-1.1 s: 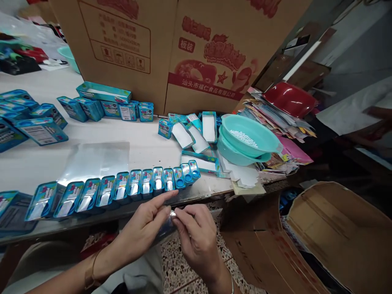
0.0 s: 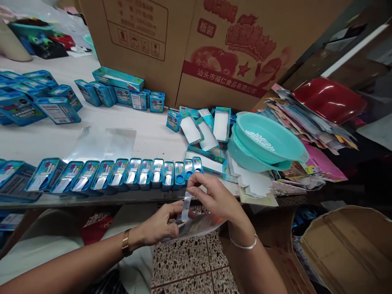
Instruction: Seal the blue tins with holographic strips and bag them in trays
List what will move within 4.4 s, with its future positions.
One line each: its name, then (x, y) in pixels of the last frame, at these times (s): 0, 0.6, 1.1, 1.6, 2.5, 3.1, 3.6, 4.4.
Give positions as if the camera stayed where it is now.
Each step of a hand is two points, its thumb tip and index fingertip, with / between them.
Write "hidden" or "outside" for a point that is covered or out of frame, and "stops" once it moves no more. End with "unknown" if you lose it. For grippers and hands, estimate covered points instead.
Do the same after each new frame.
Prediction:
holographic sticker sheet: (196, 225) (189, 209) (188, 203) (188, 203) (188, 211) (186, 215) (190, 221) (192, 222)
holographic strip: (186, 208) (180, 184) (179, 178) (180, 181) (178, 178) stops
left hand: (181, 232)/(199, 222) (185, 186)/(191, 203) (184, 185)/(190, 202) (184, 188)/(190, 204) (181, 185)/(182, 202) (184, 203)/(183, 203) (187, 204)/(188, 204) (188, 204)/(190, 204)
right hand: (189, 186)/(191, 193) (183, 169)/(182, 172) (180, 169)/(180, 171) (181, 169)/(181, 172) (178, 168)/(174, 165) (192, 210)/(187, 201) (196, 215)/(188, 205) (196, 215)/(189, 207)

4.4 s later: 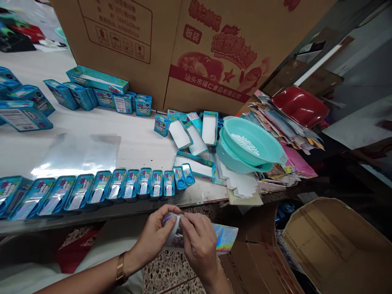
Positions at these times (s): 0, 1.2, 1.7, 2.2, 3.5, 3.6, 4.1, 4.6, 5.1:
holographic sticker sheet: (183, 235) (192, 206) (193, 204) (191, 206) (181, 258) (180, 256) (183, 237) (182, 234) (186, 224)
holographic strip: (178, 220) (184, 189) (181, 185) stops
holographic strip: hidden hidden hidden hidden hidden hidden hidden (186, 215) (195, 233)
left hand: (179, 216)/(180, 215) (189, 192)/(196, 203) (187, 189)/(192, 199) (189, 194)/(192, 196) (189, 222)/(191, 201) (188, 221)/(190, 200) (189, 220)/(192, 200) (190, 220)/(195, 202) (184, 210)/(185, 213)
right hand: (187, 226)/(179, 219) (184, 174)/(184, 179) (179, 174)/(179, 176) (178, 169)/(175, 169) (190, 221)/(189, 223) (191, 221)/(188, 223) (194, 225)/(186, 219) (193, 220)/(188, 220) (210, 222)/(208, 230)

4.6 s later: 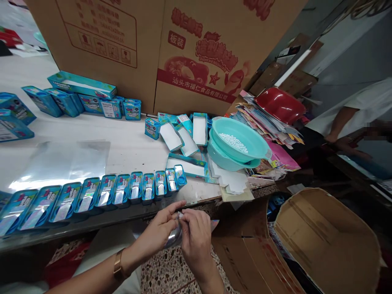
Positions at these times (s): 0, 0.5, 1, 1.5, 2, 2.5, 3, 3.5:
holographic sticker sheet: (175, 234) (180, 225) (193, 215) (193, 206) (191, 209) (190, 211) (190, 205) (190, 204)
holographic strip: (179, 216) (187, 232) (189, 191) (182, 191) (187, 195) (187, 189) (182, 183) (181, 180)
left hand: (183, 220)/(187, 202) (178, 211)/(179, 214) (192, 198)/(195, 213) (188, 191)/(193, 205) (190, 194)/(194, 209) (191, 196)/(196, 211) (189, 187)/(193, 200) (186, 185)/(191, 198)
right hand: (186, 220)/(181, 220) (201, 219)/(199, 228) (192, 181)/(194, 184) (186, 163)/(187, 166) (190, 214)/(184, 178) (190, 184)/(188, 187) (184, 172)/(184, 177) (181, 173)/(182, 175)

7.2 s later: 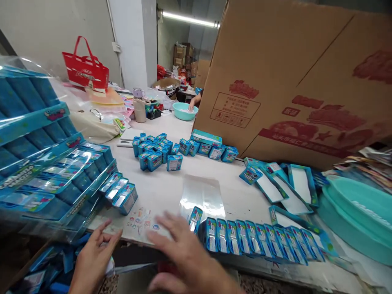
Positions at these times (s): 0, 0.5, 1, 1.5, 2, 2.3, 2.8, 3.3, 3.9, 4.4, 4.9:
holographic sticker sheet: hidden hidden (183, 279) (174, 243) (168, 217) (165, 204) (122, 221) (120, 213) (143, 204) (161, 197) (152, 202)
blue tin: (194, 220) (196, 221) (180, 217) (128, 207) stops
blue tin: (211, 234) (210, 236) (192, 223) (139, 209) stops
blue tin: (222, 236) (221, 238) (202, 229) (147, 210) stops
blue tin: (175, 163) (175, 163) (175, 163) (175, 163) (171, 164) (168, 159) (170, 172) (161, 175) (158, 176) hidden hidden
blue tin: hidden hidden hidden hidden (153, 161) (154, 162) (156, 162) (162, 164) (157, 163) (157, 163) (161, 168)
blue tin: hidden hidden hidden hidden hidden hidden hidden (163, 149) (161, 157) (161, 161) (161, 163)
blue tin: (175, 149) (175, 149) (175, 149) (175, 149) (175, 149) (175, 149) (175, 149) (175, 149) (172, 156) (176, 158) (175, 167)
left hand: (124, 229)/(113, 219) (194, 244)/(192, 215) (180, 236)/(183, 212) (126, 226)/(118, 218) (170, 205)/(172, 205) (164, 159)/(154, 155) (151, 165)/(149, 156) (153, 166)/(162, 154) unknown
right hand: (151, 287)/(145, 229) (211, 258)/(204, 210) (191, 238)/(185, 204) (126, 231)/(137, 192) (173, 165)/(170, 155) (167, 163)/(171, 157) (167, 164)/(168, 159) (163, 168)/(165, 170) (159, 142)/(164, 139) (159, 148)/(161, 145) (165, 158)/(169, 157)

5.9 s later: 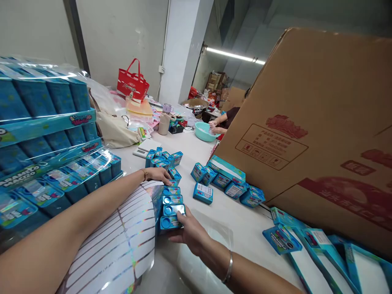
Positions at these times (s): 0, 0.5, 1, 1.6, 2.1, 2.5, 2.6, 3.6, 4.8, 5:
holographic sticker sheet: (119, 245) (113, 255) outside outside hidden hidden hidden outside outside outside
blue tin: (125, 246) (125, 246) (125, 246) (125, 246) (125, 246) (125, 246) (125, 246) (125, 246) (113, 256) (112, 263)
blue tin: (203, 194) (203, 194) (203, 194) (203, 194) (199, 192) (220, 222) (219, 250) (173, 260) hidden hidden
blue tin: hidden hidden (203, 204) (173, 233) (172, 241) stops
left hand: (173, 186)/(172, 185) (164, 196)/(158, 197) unknown
right hand: (177, 210)/(175, 207) (170, 169)/(174, 167) (203, 195)/(200, 195) (181, 219)/(182, 227) (198, 203)/(202, 182) (210, 242)/(221, 203) (210, 281)/(221, 225) (186, 252)/(163, 251) (89, 261)/(117, 239) (87, 273)/(114, 248)

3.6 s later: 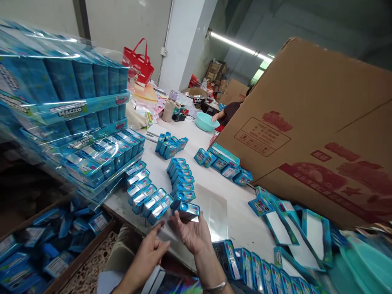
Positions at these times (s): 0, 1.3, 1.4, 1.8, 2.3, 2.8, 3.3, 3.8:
holographic sticker sheet: (168, 283) (136, 267) (139, 270) (155, 273) (187, 279) outside outside (167, 292)
blue tin: (144, 198) (142, 197) (144, 199) (185, 224) (253, 229) stops
blue tin: (154, 203) (147, 205) (149, 209) (196, 235) (260, 240) stops
blue tin: (160, 209) hidden hidden (207, 244) (268, 250) (273, 251) stops
left hand: (171, 237)/(164, 222) (141, 226)/(130, 204) (139, 229)/(127, 207) unknown
right hand: (197, 207)/(181, 205) (134, 206)/(149, 195) (135, 212)/(149, 200) (185, 246)/(197, 216) (255, 228)/(258, 213) (247, 279)/(242, 238) (203, 266)/(200, 261) (183, 245)/(178, 240)

